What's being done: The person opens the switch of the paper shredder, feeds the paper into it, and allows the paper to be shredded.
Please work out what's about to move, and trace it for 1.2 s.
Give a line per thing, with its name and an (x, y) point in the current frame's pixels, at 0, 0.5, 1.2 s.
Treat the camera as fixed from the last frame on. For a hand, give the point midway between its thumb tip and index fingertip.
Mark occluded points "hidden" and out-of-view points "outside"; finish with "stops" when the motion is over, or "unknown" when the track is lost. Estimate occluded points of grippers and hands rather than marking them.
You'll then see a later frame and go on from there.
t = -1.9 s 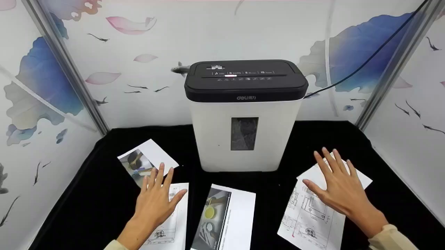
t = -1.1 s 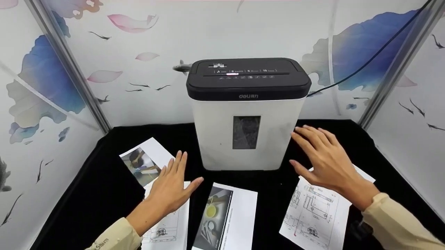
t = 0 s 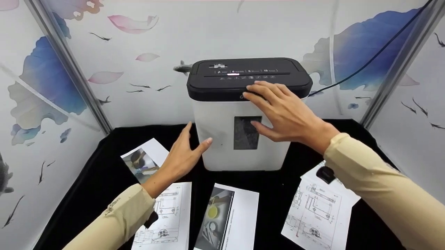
left hand: (204, 130) (202, 107) (203, 97)
right hand: (252, 109) (230, 87) (216, 69)

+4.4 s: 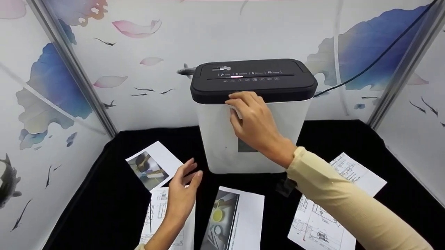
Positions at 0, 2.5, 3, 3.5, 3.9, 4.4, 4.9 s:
paper with photo of yellow bowl: (233, 221) (229, 216) (230, 216) (230, 209) (230, 199) (235, 185) (240, 175)
right hand: (232, 107) (249, 190) (251, 195) (258, 194) (264, 186) (272, 173) (282, 176)

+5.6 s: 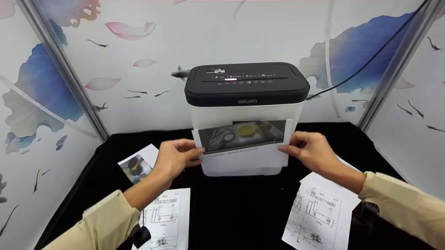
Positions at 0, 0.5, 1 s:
paper with photo of yellow bowl: (243, 146) (246, 124) hidden
left hand: (208, 149) (206, 122) unknown
right hand: (286, 150) (288, 130) unknown

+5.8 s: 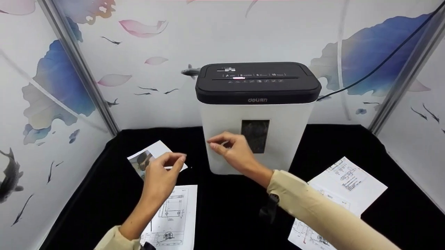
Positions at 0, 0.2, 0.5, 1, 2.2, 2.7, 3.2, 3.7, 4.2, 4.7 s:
technical drawing sheet with black stroke: (170, 219) (170, 219) (170, 219) (170, 219) (170, 219) (171, 216) (169, 207) (181, 187) (198, 169) (218, 161)
left hand: (189, 157) (185, 168) (173, 192) (160, 219) unknown
right hand: (212, 144) (207, 151) (195, 166) (192, 177) (195, 188) (197, 189) (207, 181) (225, 175) (240, 173) (258, 171)

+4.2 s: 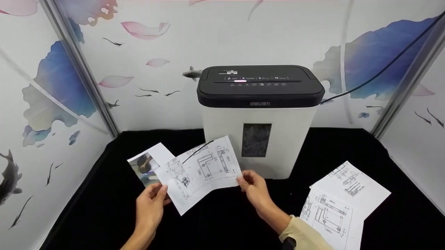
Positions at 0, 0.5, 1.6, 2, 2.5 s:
technical drawing sheet with black stroke: (199, 173) (219, 165) (253, 148) (258, 133) hidden
left hand: (170, 185) (188, 168) (214, 140) (219, 127) unknown
right hand: (241, 177) (260, 175) (292, 168) (300, 153) unknown

